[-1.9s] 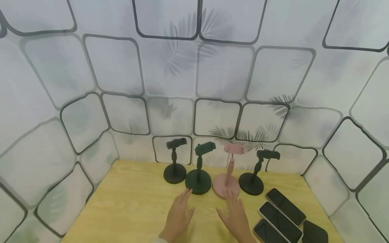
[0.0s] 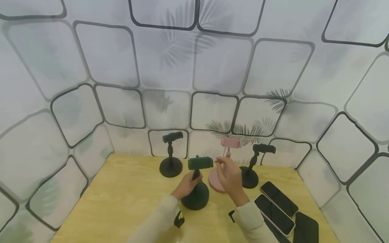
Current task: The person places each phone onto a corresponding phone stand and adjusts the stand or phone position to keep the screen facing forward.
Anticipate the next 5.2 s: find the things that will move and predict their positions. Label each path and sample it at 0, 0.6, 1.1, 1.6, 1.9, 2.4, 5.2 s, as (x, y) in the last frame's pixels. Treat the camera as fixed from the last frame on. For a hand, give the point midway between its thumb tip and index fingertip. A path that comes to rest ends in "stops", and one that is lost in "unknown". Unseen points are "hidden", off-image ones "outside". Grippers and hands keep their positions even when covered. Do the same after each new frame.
dark green phone stand: (196, 186) (198, 203) stops
left hand: (203, 177) (207, 186) (207, 187) (206, 189) stops
right hand: (218, 161) (196, 181) (197, 180) (196, 184) (195, 182) (204, 182) (309, 232)

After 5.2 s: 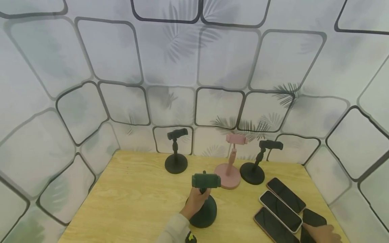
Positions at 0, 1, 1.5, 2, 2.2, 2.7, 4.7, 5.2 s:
dark green phone stand: (204, 201) (204, 201) (204, 201) (204, 201) (204, 202) (203, 201) hidden (203, 213)
large black phone: (313, 224) (314, 225) (314, 218) (313, 210) (313, 207) (280, 182) (205, 172) (205, 176)

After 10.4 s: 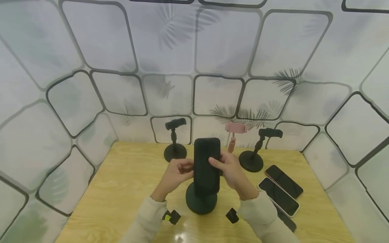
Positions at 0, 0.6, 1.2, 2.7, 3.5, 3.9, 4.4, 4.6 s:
right hand: (207, 156) (211, 156) stops

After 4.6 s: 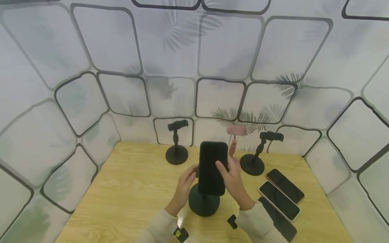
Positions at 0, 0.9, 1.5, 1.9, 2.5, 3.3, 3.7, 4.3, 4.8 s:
dark green phone stand: (204, 200) (205, 200) (202, 184) (201, 170) (201, 159) stops
black phone stand: (176, 143) (176, 143) (176, 143) (176, 143) (176, 142) (171, 161) (187, 187) (210, 197) (213, 197)
large black phone: (213, 168) (213, 168) (206, 153) (206, 140) (206, 131) stops
left hand: (200, 168) (205, 180) (201, 168) (202, 155) (179, 140) (173, 148) (190, 170) (219, 186) (218, 180)
right hand: (215, 156) (225, 167) (235, 179) (247, 194) (257, 210) (260, 211) (251, 198) (213, 182) (211, 182)

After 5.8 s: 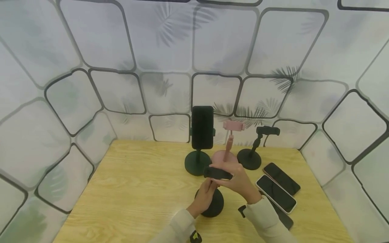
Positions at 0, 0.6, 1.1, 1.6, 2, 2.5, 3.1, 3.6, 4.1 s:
phone in salmon-pink case: (282, 216) (282, 216) (282, 216) (270, 214) (268, 211) (263, 212) (260, 209) (258, 204) (250, 184)
left hand: (218, 180) (213, 180) (211, 186) (212, 188) (212, 187) (211, 187) (211, 187) (211, 182) (211, 184)
right hand: (211, 173) (204, 173) (235, 178) (258, 204) (253, 208) (256, 211) (260, 211) (260, 206) (249, 183)

